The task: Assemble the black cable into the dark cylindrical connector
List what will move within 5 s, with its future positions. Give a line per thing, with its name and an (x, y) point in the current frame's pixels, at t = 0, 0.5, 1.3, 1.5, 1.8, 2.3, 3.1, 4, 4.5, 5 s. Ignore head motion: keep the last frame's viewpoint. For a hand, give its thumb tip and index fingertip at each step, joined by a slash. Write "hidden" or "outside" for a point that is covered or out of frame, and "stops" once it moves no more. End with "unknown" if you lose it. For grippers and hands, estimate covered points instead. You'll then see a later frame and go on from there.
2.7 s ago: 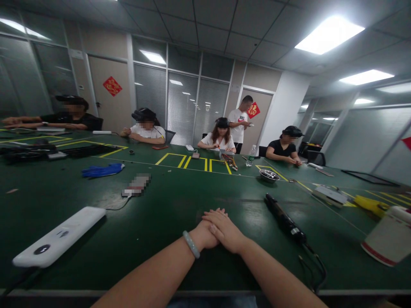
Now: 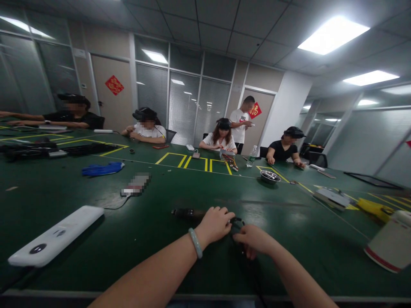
dark cylindrical connector: (203, 215) (204, 216) (206, 216) (207, 216) (207, 216) (206, 216) (205, 215) (281, 218) stops
black cable: (254, 265) (254, 268) (257, 272) (263, 270) (263, 272) (263, 272) (265, 270) (290, 272) (321, 264) (321, 264)
left hand: (232, 225)/(234, 219) (236, 223)/(234, 218) (237, 223)/(235, 220) (238, 223)/(236, 220) (237, 223)/(236, 219) (238, 222)/(236, 219) (236, 221)/(235, 218) (235, 224)/(232, 209) (227, 228)/(229, 214) (226, 230)/(232, 218)
right hand: (236, 238)/(239, 245) (239, 230)/(239, 237) (244, 216)/(244, 217) (245, 220)/(243, 218) (245, 222)/(242, 219) (243, 223)/(242, 223) (241, 221)/(237, 219) (308, 246)/(312, 254) (228, 216)/(226, 203) (212, 222)/(204, 215)

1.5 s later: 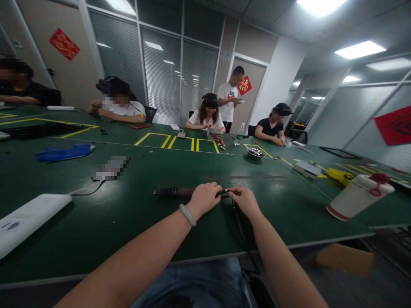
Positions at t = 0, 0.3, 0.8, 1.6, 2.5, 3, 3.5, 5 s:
dark cylindrical connector: (189, 193) (189, 193) (188, 193) (187, 193) (262, 189) (262, 188) (262, 188) (190, 193)
black cable: (242, 234) (243, 236) (242, 236) (244, 234) (266, 232) (292, 223) stops
left hand: (222, 197)/(220, 194) (221, 196)/(220, 194) (222, 196)/(220, 194) (220, 195)/(219, 193) (219, 198)/(216, 184) (211, 202)/(214, 189) (210, 204)/(217, 193) (215, 193)/(219, 177)
right hand: (229, 193)/(227, 192) (229, 195)/(226, 193) (227, 196)/(227, 196) (226, 194)/(222, 193) (283, 210)/(286, 216) (212, 192)/(210, 180) (195, 198)/(188, 192) (209, 195)/(203, 186)

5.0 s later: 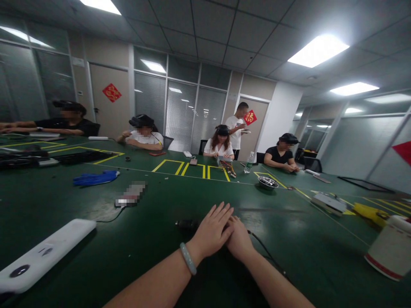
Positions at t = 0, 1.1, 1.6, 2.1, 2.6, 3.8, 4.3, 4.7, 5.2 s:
dark cylindrical connector: (209, 227) (197, 230) (201, 228) (201, 228) (200, 227) (199, 221) stops
black cable: (268, 253) (249, 276) (257, 283) (262, 273) (256, 273) hidden hidden hidden hidden
left hand: (233, 228)/(235, 210) (228, 236)/(231, 222) (232, 234)/(231, 226) (235, 231)/(231, 227) (234, 230)/(231, 228) (230, 223)/(229, 224) stops
right hand: (225, 230)/(218, 218) (233, 248)/(236, 259) (239, 235)/(239, 242) (242, 227)/(241, 227) (239, 230)/(237, 230) unknown

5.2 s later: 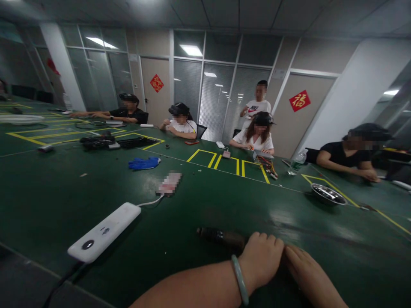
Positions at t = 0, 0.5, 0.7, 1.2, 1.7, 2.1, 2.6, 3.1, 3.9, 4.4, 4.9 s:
dark cylindrical connector: (239, 241) (298, 245) (351, 268) (366, 284) (366, 284) (351, 266) (325, 249) (235, 255) (234, 251) (236, 250) (239, 250)
left hand: (281, 253)/(279, 250) (279, 277)/(280, 251) (268, 269)/(261, 238) (261, 265)/(256, 238) (262, 269)/(259, 241) (263, 270)/(258, 240) (269, 268)/(264, 233) (275, 262)/(277, 236) (272, 271)/(276, 261) (274, 268)/(273, 258) (276, 260)/(275, 256)
right hand: (288, 261)/(280, 256) (356, 289)/(354, 293) outside (289, 260)/(291, 237) (275, 245)/(279, 225) (350, 269)/(363, 273) (325, 252)/(328, 245) (251, 256)/(245, 234) outside/(294, 303) (283, 293)/(281, 291) (286, 259)/(285, 258)

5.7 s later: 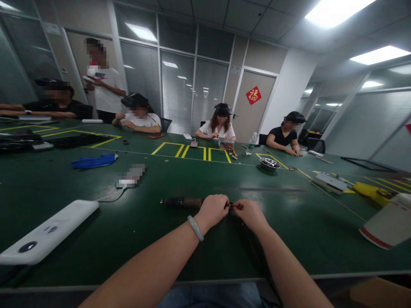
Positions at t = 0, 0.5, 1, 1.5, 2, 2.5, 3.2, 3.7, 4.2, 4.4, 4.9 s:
dark cylindrical connector: (196, 203) (195, 204) (194, 203) (217, 198) (282, 200) (282, 199) (282, 199) (281, 199) (270, 193) (242, 187) (203, 197)
black cable: (253, 248) (255, 253) (255, 251) (259, 244) (291, 251) (316, 238) (316, 238) (319, 240) (305, 230) (289, 230) (260, 223)
left hand: (229, 208)/(228, 205) (228, 208)/(226, 206) (227, 208)/(228, 202) (227, 210)/(230, 203) (227, 213)/(224, 199) (225, 212)/(225, 199) (224, 217)/(227, 202) (227, 213)/(225, 199) (228, 211)/(227, 193) (231, 205)/(231, 186) (232, 205)/(231, 190)
right hand: (235, 208)/(233, 208) (234, 208)/(232, 209) (233, 205)/(230, 204) (251, 201)/(251, 202) (307, 223)/(309, 229) (231, 202)/(232, 187) (208, 214)/(203, 205) (283, 204)/(296, 206) (272, 197)/(279, 196) (248, 194)/(251, 188) (227, 206)/(223, 192)

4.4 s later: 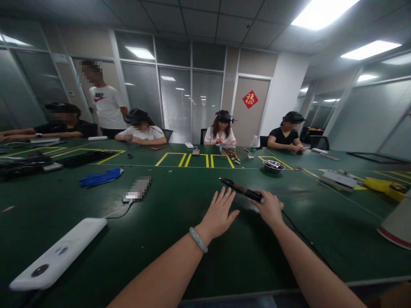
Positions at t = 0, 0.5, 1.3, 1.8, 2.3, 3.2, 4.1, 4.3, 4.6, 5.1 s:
dark cylindrical connector: (247, 192) (209, 207) (212, 208) (214, 208) (214, 208) (213, 209) (210, 207) (232, 202) hidden hidden
black cable: (301, 235) (270, 230) (267, 256) (272, 254) (274, 264) (271, 262) (266, 247) (275, 246) hidden hidden
left hand: (238, 212)/(236, 193) (239, 213)/(237, 196) (239, 217)/(242, 207) (244, 215)/(243, 212) (245, 215)/(242, 214) (244, 215)/(243, 213) (234, 224)/(237, 200) (229, 225)/(228, 197) (229, 223)/(229, 203) (231, 221)/(230, 207)
right hand: (254, 200)/(257, 192) (234, 213)/(229, 199) (246, 233)/(252, 236) (251, 234)/(253, 237) (251, 215)/(251, 216) (250, 215)/(248, 215) (247, 208)/(246, 209) (262, 204)/(262, 204) unknown

